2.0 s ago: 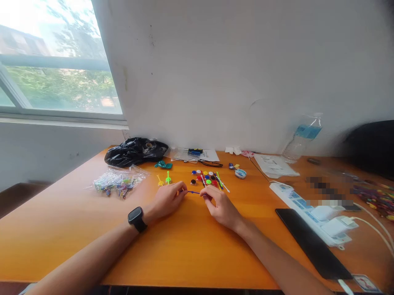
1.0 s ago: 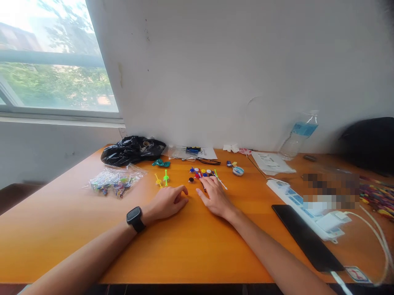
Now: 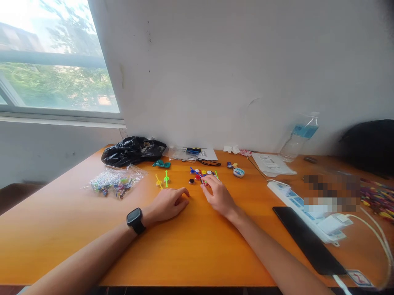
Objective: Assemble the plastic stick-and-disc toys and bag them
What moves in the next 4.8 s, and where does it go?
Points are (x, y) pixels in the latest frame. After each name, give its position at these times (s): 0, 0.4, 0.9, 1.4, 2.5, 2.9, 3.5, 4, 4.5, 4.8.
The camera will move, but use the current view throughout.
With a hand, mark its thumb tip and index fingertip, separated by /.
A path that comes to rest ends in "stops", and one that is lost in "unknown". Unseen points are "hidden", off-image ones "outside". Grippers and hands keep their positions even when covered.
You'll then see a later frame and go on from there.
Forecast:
blue plastic stick: (196, 171) (196, 168) (198, 173) (198, 172) (198, 172) (196, 173) (191, 184) (196, 189) stops
blue plastic disc: (192, 172) (192, 172) (192, 172) (192, 172) (192, 172) (192, 172) (184, 187) (187, 193) (189, 193) (190, 193)
left hand: (186, 200)/(189, 199) (186, 200)/(189, 200) (186, 200)/(188, 200) (186, 200)/(188, 201) (186, 200)/(188, 200) (185, 200)/(188, 200) (183, 191)/(185, 188) (186, 199)/(189, 190) (188, 202)/(194, 193) (189, 200)/(194, 190)
right hand: (204, 185)/(199, 181) (207, 173)/(201, 173) (206, 176)/(200, 179) (206, 176)/(201, 180) (205, 176)/(200, 178) (204, 179)/(198, 180) (203, 181)/(198, 184) (206, 180)/(203, 185) (204, 179)/(201, 179) (200, 185)/(199, 184)

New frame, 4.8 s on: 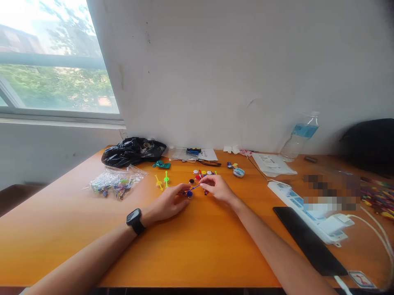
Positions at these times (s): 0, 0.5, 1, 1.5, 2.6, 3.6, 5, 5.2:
blue plastic stick: (194, 188) (192, 192) (190, 194) (191, 194) (193, 195) (191, 196) hidden (171, 189)
blue plastic disc: (189, 193) (190, 196) (190, 196) (191, 195) (191, 197) (191, 196) hidden (171, 189)
left hand: (188, 200)/(193, 190) (188, 200)/(193, 196) (189, 196)/(193, 197) (189, 196)/(193, 195) (190, 200)/(191, 200) (186, 190)/(188, 184) (180, 190)/(181, 191) (176, 188)/(176, 184)
right hand: (199, 185)/(198, 185) (197, 192)/(197, 193) (196, 193)/(196, 195) (198, 192)/(197, 195) (197, 194)/(198, 195) (207, 193)/(208, 195) (205, 192)/(200, 188) (204, 194)/(200, 193)

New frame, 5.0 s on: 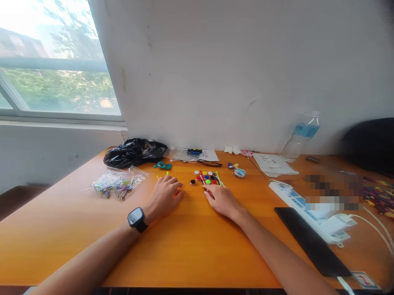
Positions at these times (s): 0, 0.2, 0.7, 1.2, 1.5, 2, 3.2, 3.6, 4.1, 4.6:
blue plastic stick: hidden (173, 189) (171, 190) (169, 189) (163, 188) stops
blue plastic disc: hidden (173, 189) hidden hidden hidden (163, 188) stops
black plastic stick: (204, 185) (201, 187) (200, 192) (197, 186) (198, 183) (197, 182) (202, 195) (197, 191) (193, 192) (194, 194)
black plastic disc: (193, 182) (193, 182) (193, 182) (193, 182) (193, 182) (193, 182) (195, 190) (194, 198) stops
green stick-and-disc toy: (167, 175) (167, 176) (174, 186) (170, 184) stops
left hand: (182, 190)/(183, 191) (178, 188)/(178, 185) (178, 186)/(180, 188) (175, 185)/(178, 180) (187, 197)/(190, 197) (188, 198)/(191, 187) (192, 206)/(198, 190) (192, 201)/(196, 189) (189, 194)/(189, 197) (191, 197)/(195, 195)
right hand: (206, 192)/(201, 188) (205, 194)/(201, 193) (206, 195)/(205, 198) (209, 192)/(203, 195) (208, 193)/(197, 191) (203, 193)/(195, 190) (205, 186)/(217, 197) (202, 190)/(206, 193) (199, 191)/(201, 193) (198, 193)/(200, 191)

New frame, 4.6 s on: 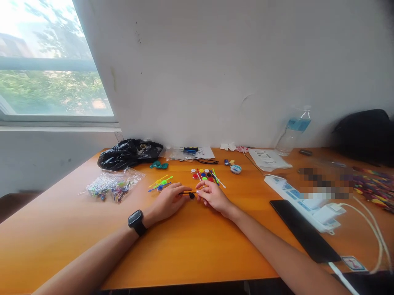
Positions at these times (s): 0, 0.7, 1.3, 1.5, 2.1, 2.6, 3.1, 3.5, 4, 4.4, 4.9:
white plastic stick: (199, 176) (199, 176) (199, 176) (199, 176) (199, 176) (199, 176) (199, 176) (199, 176) (199, 176) (202, 187) (205, 185)
left hand: (189, 195)/(193, 193) (187, 194)/(190, 192) (188, 196)/(194, 197) (191, 201)/(192, 201) (190, 196)/(189, 180) (188, 193)/(191, 184) (189, 197)/(193, 188) (190, 198)/(194, 190) stops
right hand: (196, 191)/(197, 189) (198, 192)/(199, 192) (201, 194)/(201, 194) (200, 194)/(201, 194) (203, 178)/(204, 189) (206, 183)/(205, 185) (206, 188)/(205, 192) stops

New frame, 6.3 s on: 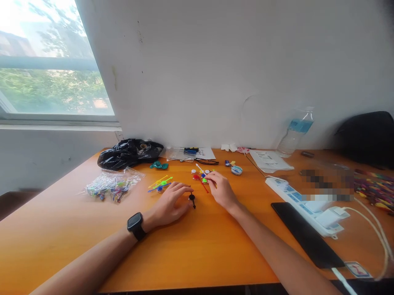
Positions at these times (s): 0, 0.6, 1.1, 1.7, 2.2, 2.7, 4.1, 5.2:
black plastic stick: (192, 197) (192, 197) (183, 188) (168, 184) stops
black plastic disc: (192, 197) (192, 197) (181, 191) (168, 185) stops
white plastic stick: (201, 170) (201, 175) (198, 174) (198, 175) (195, 181) (195, 194) (188, 195) (190, 198)
white plastic disc: (193, 171) (193, 171) (193, 171) (193, 171) (187, 180) (187, 197) (192, 200) (194, 200)
left hand: (191, 203)/(196, 194) (193, 204)/(198, 195) (186, 199)/(189, 198) (191, 207)/(198, 195) (186, 200)/(184, 182) (187, 199)/(191, 187) (190, 198)/(192, 196) (192, 199)/(194, 200)
right hand: (210, 179)/(202, 179) (204, 183)/(197, 177) (200, 186)/(196, 178) (199, 186)/(196, 181) (199, 185)/(198, 189) (200, 186)/(211, 199) (193, 194)/(194, 197) (194, 197)/(194, 198)

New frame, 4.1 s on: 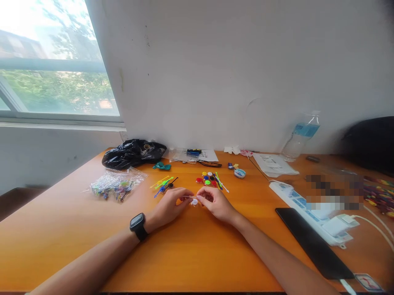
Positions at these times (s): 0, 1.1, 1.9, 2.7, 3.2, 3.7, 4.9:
left hand: (193, 199)/(195, 198) (194, 201)/(197, 202) (198, 203)/(197, 203) (197, 201)/(193, 203) (200, 208)/(194, 209) (198, 209)/(194, 210) (189, 191)/(190, 191)
right hand: (195, 196)/(196, 199) (196, 199)/(196, 200) (197, 197)/(197, 196) (197, 201)/(197, 199) (198, 201)/(196, 199) (198, 200)/(197, 199) (208, 192)/(204, 187)

